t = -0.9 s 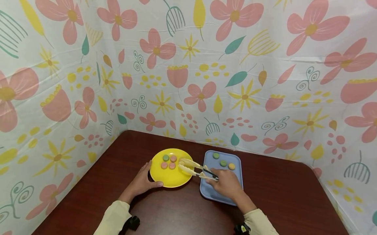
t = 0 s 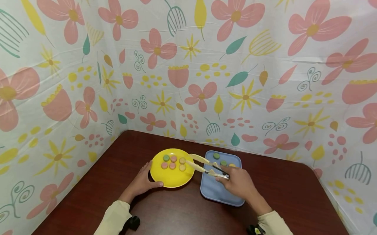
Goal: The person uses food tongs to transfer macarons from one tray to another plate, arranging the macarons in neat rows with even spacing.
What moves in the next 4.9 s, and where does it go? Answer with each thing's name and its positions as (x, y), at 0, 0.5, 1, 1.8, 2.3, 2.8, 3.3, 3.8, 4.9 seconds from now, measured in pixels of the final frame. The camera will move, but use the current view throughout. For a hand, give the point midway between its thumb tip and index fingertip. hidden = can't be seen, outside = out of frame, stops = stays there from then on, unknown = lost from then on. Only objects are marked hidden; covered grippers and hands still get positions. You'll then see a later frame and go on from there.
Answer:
metal tongs with cream tips: (208, 167) (244, 165) (253, 173) (252, 174) (251, 171) (235, 161) (214, 156) (193, 164) (182, 176)
yellow macaron: (232, 166) (232, 166) (232, 166) (233, 166) (232, 162) (214, 152) (194, 150) (174, 158) (162, 172)
right hand: (223, 173) (260, 174) (268, 180) (267, 181) (266, 178) (250, 168) (231, 162) (210, 168) (196, 179)

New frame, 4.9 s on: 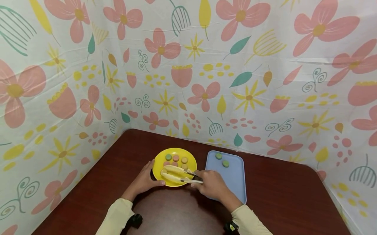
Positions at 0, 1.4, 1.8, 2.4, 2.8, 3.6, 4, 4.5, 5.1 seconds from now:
metal tongs with cream tips: (184, 176) (237, 160) (242, 167) (245, 172) (245, 173) (237, 167) (223, 169) (207, 172) (195, 175)
green macaron: (226, 164) (226, 164) (226, 164) (226, 164) (227, 163) (215, 155) (202, 158) (186, 164) (176, 169)
right hand: (199, 179) (251, 169) (257, 175) (259, 180) (260, 180) (252, 174) (240, 175) (223, 177) (211, 178)

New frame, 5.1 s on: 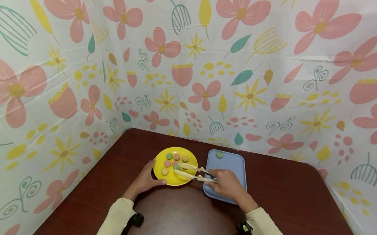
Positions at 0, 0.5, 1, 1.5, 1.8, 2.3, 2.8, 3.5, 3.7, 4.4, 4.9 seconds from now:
metal tongs with cream tips: (196, 174) (193, 176) (214, 165) (235, 160) (235, 163) (236, 164) (236, 164) (238, 163) (237, 163) (220, 165) (206, 172)
green macaron: (220, 155) (220, 155) (220, 155) (220, 155) (220, 155) (220, 155) (220, 155) (220, 153) (220, 152) (201, 154) (187, 164)
right hand: (212, 177) (209, 179) (229, 170) (250, 166) (250, 168) (250, 169) (250, 169) (252, 169) (251, 169) (236, 172) (222, 178)

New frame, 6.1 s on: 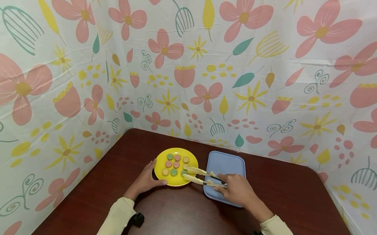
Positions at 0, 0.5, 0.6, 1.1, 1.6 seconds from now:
metal tongs with cream tips: (205, 178) (227, 177) (234, 177) (271, 179) (283, 187)
right hand: (222, 183) (243, 184) (248, 184) (284, 190) (296, 196)

